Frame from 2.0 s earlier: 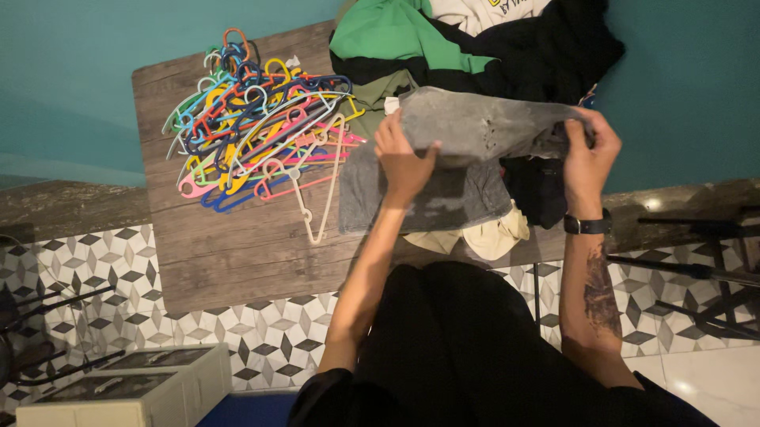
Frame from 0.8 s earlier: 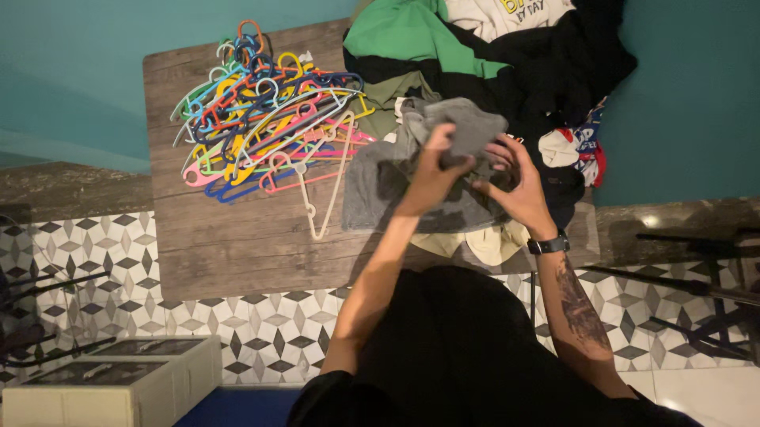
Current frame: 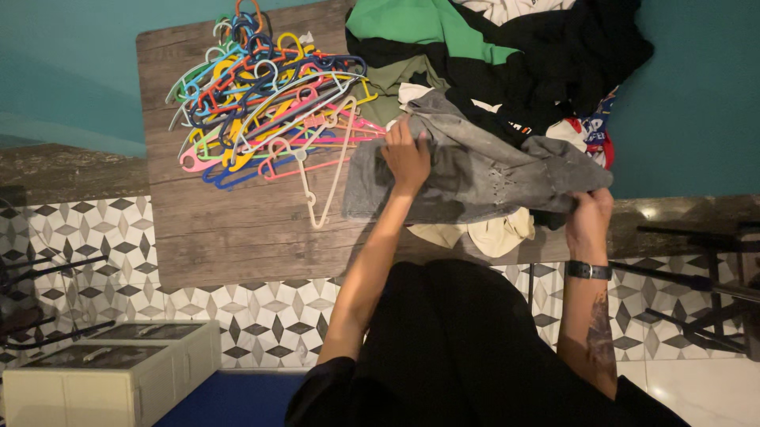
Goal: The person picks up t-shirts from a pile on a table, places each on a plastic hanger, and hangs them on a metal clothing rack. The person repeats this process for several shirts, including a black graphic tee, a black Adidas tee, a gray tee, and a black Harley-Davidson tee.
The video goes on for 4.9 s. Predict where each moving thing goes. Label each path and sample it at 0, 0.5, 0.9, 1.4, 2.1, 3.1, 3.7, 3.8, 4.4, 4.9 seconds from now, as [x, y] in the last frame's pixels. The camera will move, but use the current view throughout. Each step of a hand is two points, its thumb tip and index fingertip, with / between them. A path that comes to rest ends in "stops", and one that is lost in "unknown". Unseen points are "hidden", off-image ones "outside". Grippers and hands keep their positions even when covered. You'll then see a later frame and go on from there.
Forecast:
gray t-shirt: [469, 172] [459, 176] [454, 185] [462, 176] [468, 181] [469, 187] [449, 160] [454, 155] [476, 125] [453, 150]
left hand: [426, 134]/[408, 113] [430, 146]/[413, 121] [444, 134]/[430, 126] [449, 127]/[430, 114] [415, 120]/[404, 98] [487, 130]/[499, 113] [415, 108]/[415, 88] [404, 128]/[390, 95] [333, 90]/[326, 78] [349, 100]/[344, 90]
right hand: [572, 188]/[574, 171] [537, 197]/[553, 199] [467, 162]/[475, 136] [554, 138]/[565, 127] [560, 154]/[562, 146] [518, 136]/[539, 105] [526, 138]/[517, 138] [558, 130]/[549, 114] [677, 95]/[653, 90] [586, 89]/[583, 92]

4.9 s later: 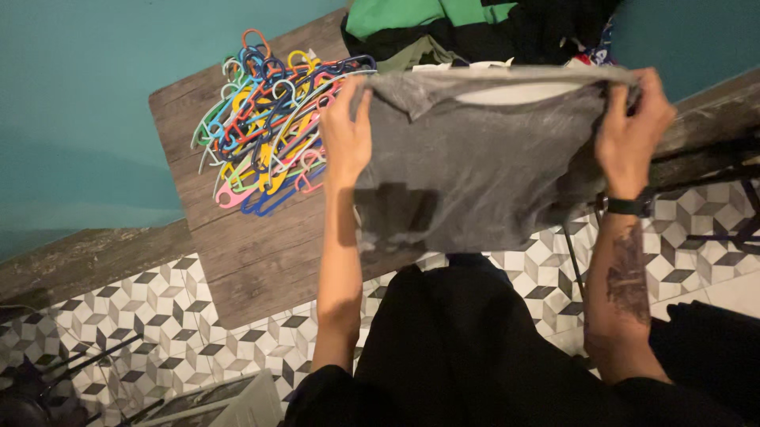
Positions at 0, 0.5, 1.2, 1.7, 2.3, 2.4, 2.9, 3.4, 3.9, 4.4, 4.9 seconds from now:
gray t-shirt: [481, 160] [473, 163] [471, 154] [467, 169] [458, 187] [458, 193] [382, 249] [382, 249] [383, 249] [391, 251] [401, 243]
light blue plastic hanger: [311, 123] [311, 123] [311, 123] [311, 123] [292, 117] [263, 129] [305, 245] [377, 308] [509, 244] [507, 224] [425, 158]
left hand: [367, 91]/[363, 80] [395, 104]/[389, 100] [367, 178]/[353, 157] [301, 115]/[283, 98] [298, 138]/[297, 134] [283, 153]/[282, 146] [310, 230]/[310, 221] [362, 252]/[367, 242] [412, 173]/[405, 151] [425, 196]/[428, 187] [460, 219]/[463, 187]
right hand: [622, 84]/[617, 87] [566, 92]/[576, 94] [477, 179]/[521, 154] [489, 178]/[534, 155] [495, 196]/[539, 170] [488, 205]/[531, 175] [489, 224]/[512, 206] [437, 251]/[439, 238] [552, 237]/[554, 233] [550, 218]/[557, 211] [483, 139]/[491, 128]

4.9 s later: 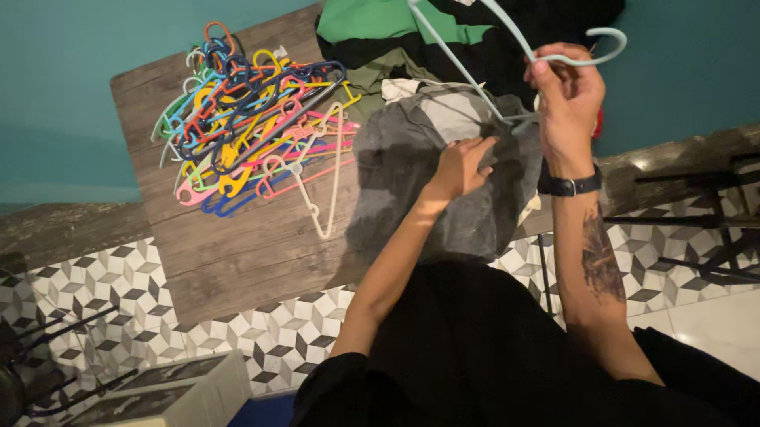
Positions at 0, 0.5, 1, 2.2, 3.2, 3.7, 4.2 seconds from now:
gray t-shirt: [445, 178] [449, 188] [459, 192] [485, 204] [489, 199] [491, 205] [500, 197]
light blue plastic hanger: [499, 65] [445, 105] [487, 126] [519, 143] [533, 151] [525, 151] [554, 141]
left hand: [488, 169]/[494, 135] [499, 175]/[504, 141] [483, 164]/[478, 162] [431, 116]/[441, 114] [446, 105]/[429, 111] [478, 109]/[451, 121] [474, 126]/[465, 110]
right hand: [538, 65]/[546, 55] [481, 96]/[483, 88] [519, 125]/[517, 122] [555, 152]/[557, 144] [564, 164]/[566, 156] [553, 160]/[556, 151] [573, 146]/[579, 137]

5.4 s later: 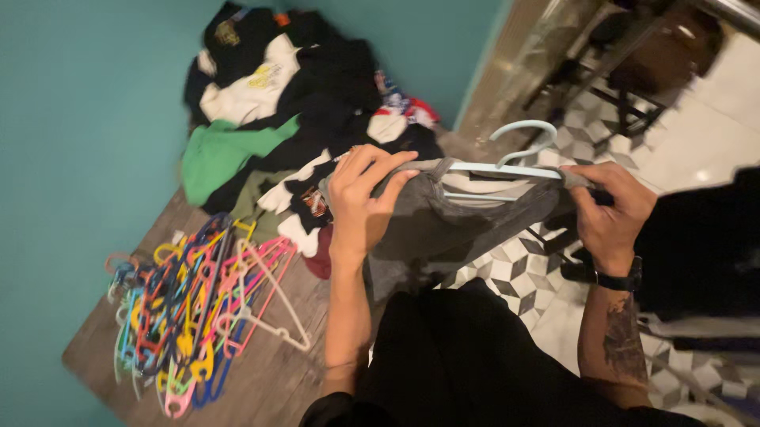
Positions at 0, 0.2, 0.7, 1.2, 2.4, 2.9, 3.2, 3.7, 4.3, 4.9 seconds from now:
gray t-shirt: [457, 231] [495, 209] [582, 181] [650, 186] [566, 199] [587, 191] [590, 188] [568, 173] [559, 189] [553, 184]
light blue plastic hanger: [493, 178] [559, 164] [710, 188] [740, 193] [573, 161] [546, 119] [536, 113] [560, 127] [536, 117] [570, 176]
left hand: [414, 172]/[410, 153] [454, 146]/[449, 128] [469, 130]/[462, 130] [448, 120]/[445, 102] [545, 124]/[539, 117] [515, 91]/[508, 84] [504, 88]/[498, 79] [526, 104]/[518, 94] [501, 95]/[495, 87] [540, 144]/[538, 135]
right hand: [572, 178]/[573, 171] [643, 173]/[644, 171] outside outside [647, 229]/[663, 224] [673, 260]/[674, 261] [675, 267]/[682, 261] [655, 214]/[667, 208] [631, 276]/[652, 264] [599, 208]/[615, 200]

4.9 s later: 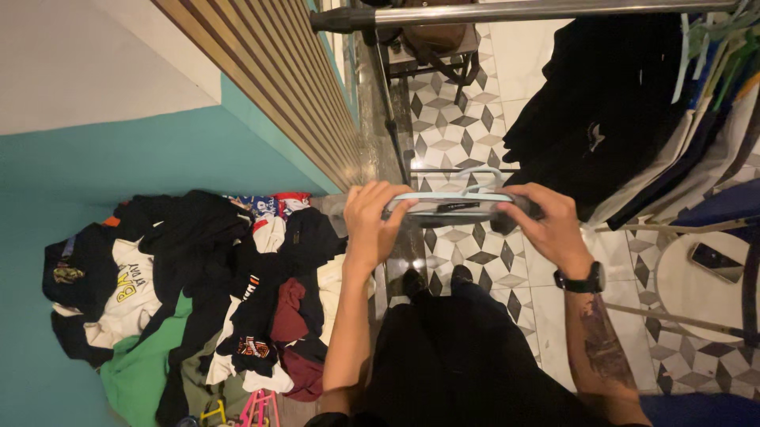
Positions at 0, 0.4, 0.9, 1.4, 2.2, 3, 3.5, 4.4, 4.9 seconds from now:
gray t-shirt: [451, 217] [455, 225] [462, 227] [460, 213] [466, 215] [456, 231] [451, 230] [458, 236] [474, 226]
light blue plastic hanger: [457, 202] [463, 204] [511, 199] [524, 193] [512, 196] [461, 208] [418, 199] [474, 216] [552, 209]
left hand: [415, 200]/[407, 194] [397, 200]/[394, 191] [375, 205]/[371, 197] [355, 212]/[345, 202] [360, 197]/[333, 171] [389, 210]/[379, 198] [344, 200]/[339, 197] [405, 220]/[399, 207] [374, 220]/[368, 216]
right hand: [499, 205]/[505, 189] [514, 200]/[520, 191] [563, 195]/[574, 192] [574, 191]/[584, 186] [560, 198]/[567, 193] [524, 215]/[524, 200] [531, 212]/[539, 198] [507, 217]/[506, 207] [588, 208]/[594, 203]

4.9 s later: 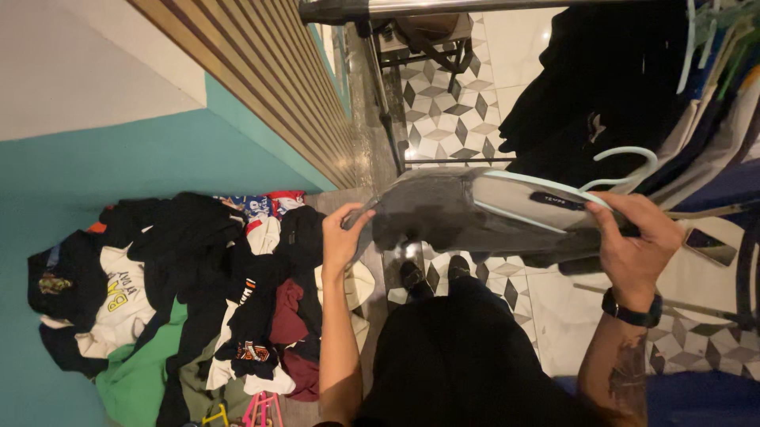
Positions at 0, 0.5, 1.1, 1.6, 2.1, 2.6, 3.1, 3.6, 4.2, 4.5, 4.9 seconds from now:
gray t-shirt: [475, 219] [511, 198] [527, 200] [561, 177] [586, 151] [601, 132] [604, 99] [598, 95] [606, 90] [607, 66] [593, 85]
light blue plastic hanger: [556, 202] [586, 202] [570, 182] [609, 149] [638, 121] [655, 90] [672, 36] [675, 17] outside outside outside
left hand: [372, 214]/[365, 210] [367, 220]/[354, 198] [497, 158]/[497, 132] [537, 119]/[544, 103] [564, 94]/[563, 79] [592, 60]/[595, 40] [617, 19]/outside [639, 1]/outside [628, 21]/outside [610, 150]/[611, 128] [582, 175]/[587, 163]
right hand: [593, 200]/[598, 195] [614, 217]/[623, 214] [588, 211]/[595, 199] [613, 188]/[621, 175] [639, 160]/[643, 152] [651, 144]/[660, 126] [668, 104]/[678, 86] [666, 83]/[677, 66] [654, 78]/[672, 66] [637, 101]/[667, 71] [642, 116]/[668, 81]

